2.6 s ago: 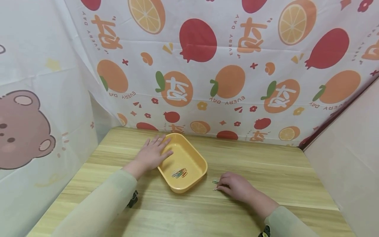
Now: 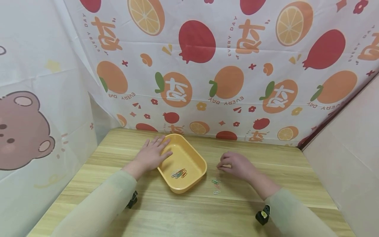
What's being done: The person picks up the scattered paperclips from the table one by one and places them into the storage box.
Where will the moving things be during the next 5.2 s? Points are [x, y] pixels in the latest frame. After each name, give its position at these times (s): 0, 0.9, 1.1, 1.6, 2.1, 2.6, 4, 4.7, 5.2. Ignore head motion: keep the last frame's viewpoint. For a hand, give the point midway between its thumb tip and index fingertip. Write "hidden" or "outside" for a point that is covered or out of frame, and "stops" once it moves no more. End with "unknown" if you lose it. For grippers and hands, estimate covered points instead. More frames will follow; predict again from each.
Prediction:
pale paperclip: [217, 167] [193, 163] [188, 168] [181, 175] [179, 176] hidden hidden hidden hidden
right hand: [208, 170] [184, 167] [179, 170] [171, 178] [169, 177] [169, 173] [205, 173] [209, 180] [208, 181]

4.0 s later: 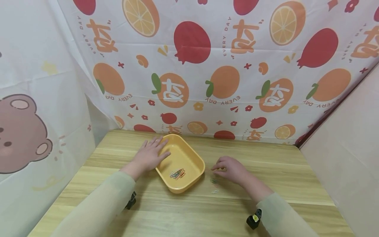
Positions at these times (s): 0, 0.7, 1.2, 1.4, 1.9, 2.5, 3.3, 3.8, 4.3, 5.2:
white paperclip: hidden hidden hidden hidden [214, 180] [214, 178] [213, 177] [212, 177] [212, 177] [213, 170]
right hand: [203, 173] [207, 180] [206, 181] [206, 182] [206, 182] [205, 180] [204, 179] [204, 178] [204, 179] [205, 171]

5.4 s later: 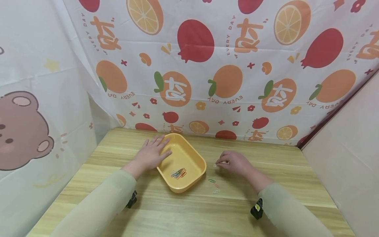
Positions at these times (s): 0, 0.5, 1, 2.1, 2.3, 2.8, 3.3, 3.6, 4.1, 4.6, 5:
white paperclip: [215, 165] [210, 160] [191, 160] [182, 169] [181, 170] hidden hidden hidden hidden hidden hidden
right hand: [207, 166] [201, 162] [181, 163] [172, 172] [172, 171] [170, 169] [177, 166] [186, 166] [204, 176] [204, 178] [202, 181]

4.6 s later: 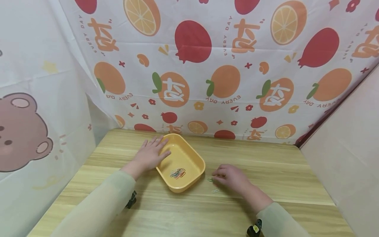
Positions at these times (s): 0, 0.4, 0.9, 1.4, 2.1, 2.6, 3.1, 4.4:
green paperclip: [211, 180] [210, 179] [209, 181] [209, 181] [212, 170] [211, 162] [195, 159] [180, 169]
right hand: [203, 178] [201, 181] [201, 182] [201, 182] [204, 172] [202, 164] [187, 161] [171, 170]

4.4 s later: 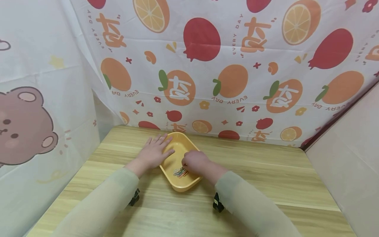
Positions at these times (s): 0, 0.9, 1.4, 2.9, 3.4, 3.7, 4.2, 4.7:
right hand: [174, 169] [173, 165] [179, 160] [210, 184] stops

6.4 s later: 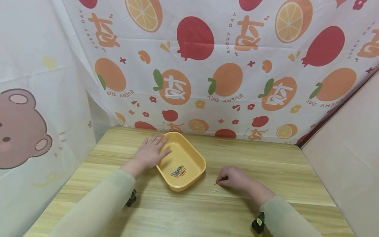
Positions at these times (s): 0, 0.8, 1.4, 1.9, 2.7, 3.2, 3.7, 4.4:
pink paperclip: [216, 184] [215, 182] [217, 165] [209, 159] [184, 160] [174, 169] [172, 172] hidden
right hand: [207, 185] [206, 182] [208, 166] [200, 161] [175, 162] [165, 171] [162, 173] [164, 168]

